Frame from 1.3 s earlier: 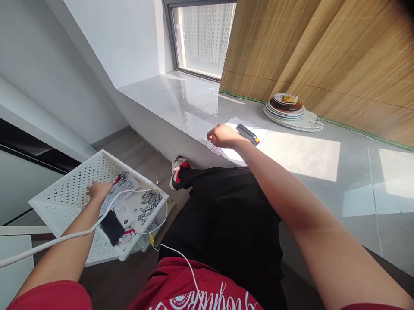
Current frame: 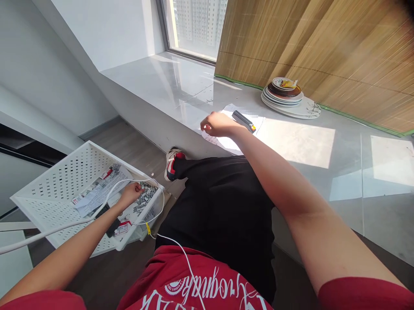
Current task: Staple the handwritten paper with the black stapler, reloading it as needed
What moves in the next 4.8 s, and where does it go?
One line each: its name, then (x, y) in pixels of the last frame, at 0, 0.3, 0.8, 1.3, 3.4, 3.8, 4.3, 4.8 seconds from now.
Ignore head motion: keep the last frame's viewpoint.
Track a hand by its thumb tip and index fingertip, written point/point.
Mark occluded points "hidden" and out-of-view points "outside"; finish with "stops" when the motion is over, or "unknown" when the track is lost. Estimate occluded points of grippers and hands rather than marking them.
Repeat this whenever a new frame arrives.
strip of staples: hidden hidden hidden hidden hidden (221, 128) (240, 110) (217, 109)
right hand: (207, 131)/(203, 132) (207, 131)/(203, 132) (208, 131)/(203, 132) (208, 131)/(203, 133) (214, 124)/(210, 121) (225, 133)/(220, 129) (240, 112)/(240, 111) (249, 105)/(246, 105)

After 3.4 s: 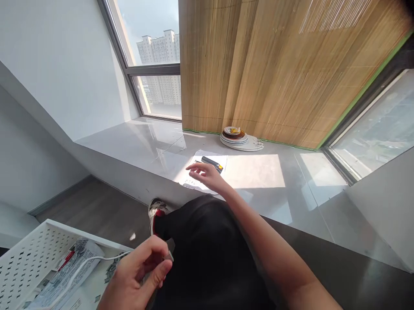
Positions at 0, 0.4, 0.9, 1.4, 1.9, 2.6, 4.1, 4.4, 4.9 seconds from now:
black stapler: (212, 164) (212, 164) (212, 164) (212, 164) (212, 164) (210, 163) (210, 163) (210, 163) (238, 169)
strip of staples: hidden (194, 179) (206, 159) (190, 157) (191, 157) (199, 161) hidden hidden hidden
right hand: (187, 176)/(184, 173) (197, 183)/(192, 181) (206, 162)/(207, 160) (215, 149)/(213, 149) (211, 154)/(212, 157) (210, 169)/(211, 167) (210, 168)/(210, 166) (210, 169)/(209, 166) (237, 174)/(234, 168)

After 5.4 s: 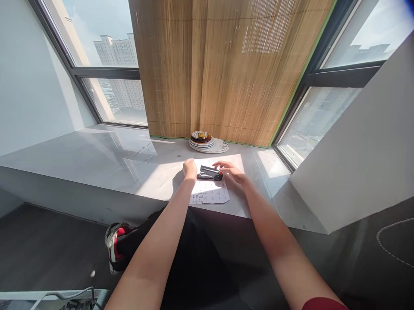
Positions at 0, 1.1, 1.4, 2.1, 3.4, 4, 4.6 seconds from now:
black stapler: (210, 173) (208, 167) (201, 168) (208, 170) (212, 172) stops
left hand: (196, 162)/(198, 160) (182, 164)/(190, 160) (184, 164)/(190, 161) (209, 160)/(207, 157) (181, 159)/(185, 157) (200, 155)/(198, 154) (205, 162)/(203, 161)
right hand: (217, 169)/(212, 168) (210, 171)/(204, 166) (209, 170)/(200, 170) (203, 170)/(202, 165) (230, 156)/(228, 159) (213, 174)/(210, 169) (214, 173)/(211, 169)

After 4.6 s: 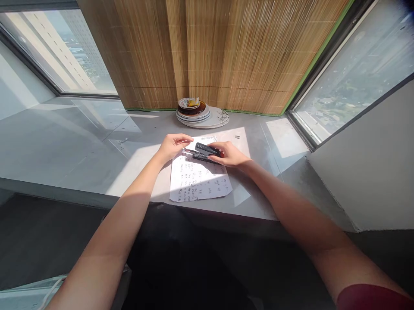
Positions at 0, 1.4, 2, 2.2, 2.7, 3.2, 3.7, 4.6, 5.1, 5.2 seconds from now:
black stapler: (207, 152) (211, 149) (220, 138) (235, 140) (231, 146) (233, 147) (230, 145) (220, 141) stops
handwritten paper: (199, 171) (199, 171) (199, 171) (196, 173) (200, 176) (198, 180) (199, 180) (210, 184) (213, 186) (215, 186)
left hand: (195, 144)/(192, 143) (192, 154)/(192, 152) (198, 149)/(201, 143) (194, 156)/(198, 151) (213, 147)/(214, 141) (218, 156)/(220, 147) (218, 155)/(219, 145) (216, 155)/(215, 142) (208, 146)/(210, 145) (208, 146)/(209, 144)
right hand: (208, 157)/(204, 152) (212, 151)/(210, 145) (220, 138)/(219, 134) (235, 140)/(233, 137) (228, 146)/(225, 143) (228, 138)/(229, 141) (225, 142)/(221, 139) (218, 141)/(211, 136) stops

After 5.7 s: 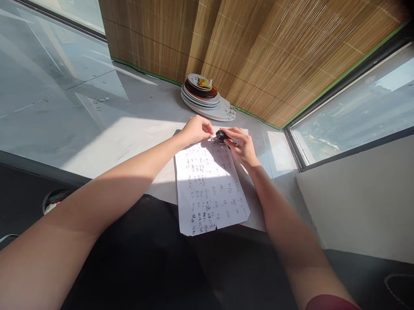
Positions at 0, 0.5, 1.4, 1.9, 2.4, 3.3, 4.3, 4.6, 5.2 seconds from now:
handwritten paper: (208, 183) (204, 184) (197, 183) (196, 176) (195, 177) (194, 176) (200, 181) (203, 182) (205, 182)
left hand: (210, 138)/(213, 136) (210, 140)/(213, 137) (208, 140)/(212, 138) (212, 149)/(215, 143) (216, 152)/(215, 145) (215, 152)/(215, 144) (214, 149)/(219, 138) (216, 150)/(216, 141) (215, 150)/(215, 144)
right hand: (225, 139)/(215, 130) (223, 140)/(212, 131) (221, 140)/(214, 130) (226, 139)/(223, 134) (223, 141)/(220, 136) (225, 149)/(221, 135) (222, 141)/(214, 129) (221, 142)/(212, 129) (220, 143)/(210, 131)

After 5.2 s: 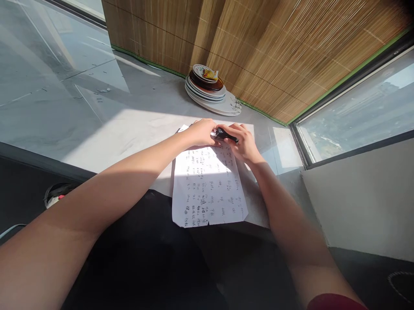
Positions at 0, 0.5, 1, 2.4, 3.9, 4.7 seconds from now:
black stapler: (225, 135) (221, 134) (241, 136) (239, 153) (239, 153) (209, 136)
handwritten paper: (208, 178) (208, 178) (203, 176) (202, 163) stops
left hand: (220, 145)/(219, 139) (217, 145)/(216, 133) (216, 146)/(216, 134) (196, 75)/(183, 97) (198, 88)/(189, 109) (195, 143)/(193, 132)
right hand: (225, 138)/(215, 125) (225, 138)/(213, 129) (239, 138)/(235, 124) (244, 136)/(243, 131) (210, 124)/(205, 123) (218, 145)/(223, 138)

